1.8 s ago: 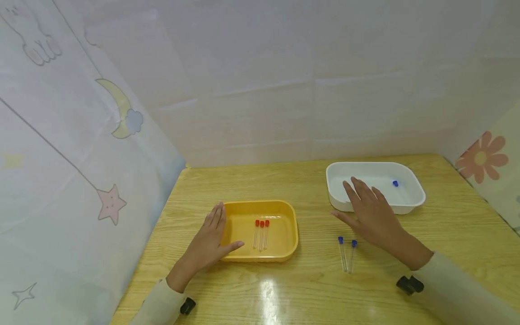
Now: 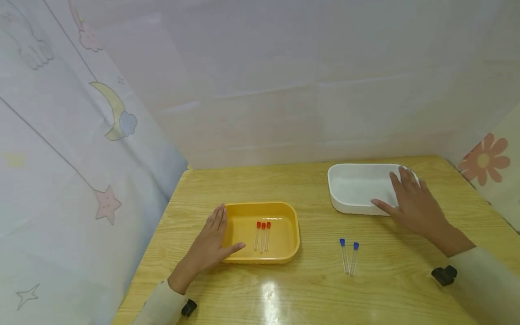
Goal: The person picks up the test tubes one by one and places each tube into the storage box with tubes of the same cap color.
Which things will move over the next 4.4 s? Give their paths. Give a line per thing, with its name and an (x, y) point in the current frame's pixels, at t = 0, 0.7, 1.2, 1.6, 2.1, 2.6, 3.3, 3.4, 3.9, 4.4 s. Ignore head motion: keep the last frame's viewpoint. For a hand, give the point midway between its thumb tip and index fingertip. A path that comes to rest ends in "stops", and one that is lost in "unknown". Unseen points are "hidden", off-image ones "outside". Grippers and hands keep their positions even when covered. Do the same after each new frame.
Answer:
right hand: (392, 189) (401, 187) stops

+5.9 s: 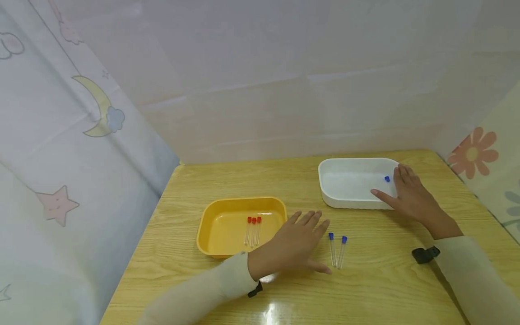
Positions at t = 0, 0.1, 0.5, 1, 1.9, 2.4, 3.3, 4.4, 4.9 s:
clear test tube with blue cap: (333, 250) (333, 250) (333, 250) (333, 250) (333, 250) (333, 251) (336, 250) (343, 241) (344, 230)
left hand: (336, 247) (337, 247) (338, 246) (340, 251) (341, 255) (340, 256) (343, 258) (348, 244) (351, 232)

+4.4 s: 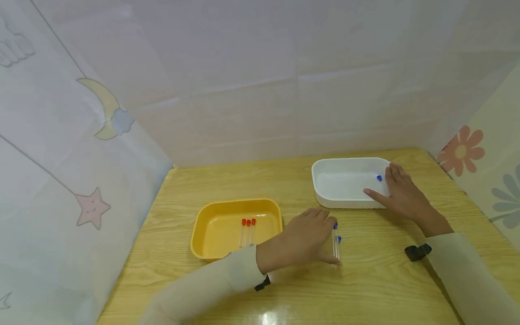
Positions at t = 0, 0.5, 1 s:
clear test tube with blue cap: (336, 241) (338, 231) (340, 220)
left hand: (342, 244) (345, 232) (347, 221)

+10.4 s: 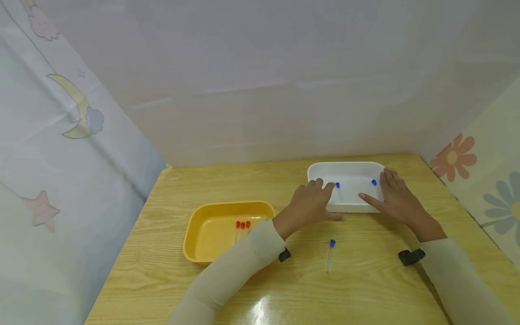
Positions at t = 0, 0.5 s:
left hand: (345, 204) (343, 223)

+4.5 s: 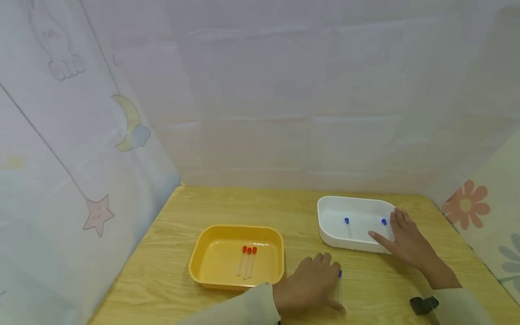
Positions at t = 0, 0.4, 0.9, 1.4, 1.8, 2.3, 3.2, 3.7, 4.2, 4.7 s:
clear test tube with blue cap: (340, 290) (340, 278) (342, 264) (344, 252) (344, 245) (344, 236) (344, 225) (344, 218) (343, 214) (345, 213)
left hand: (347, 296) (348, 282) (348, 269) (350, 257) (350, 250) (351, 240) (348, 230) (349, 224) (348, 218) (351, 216)

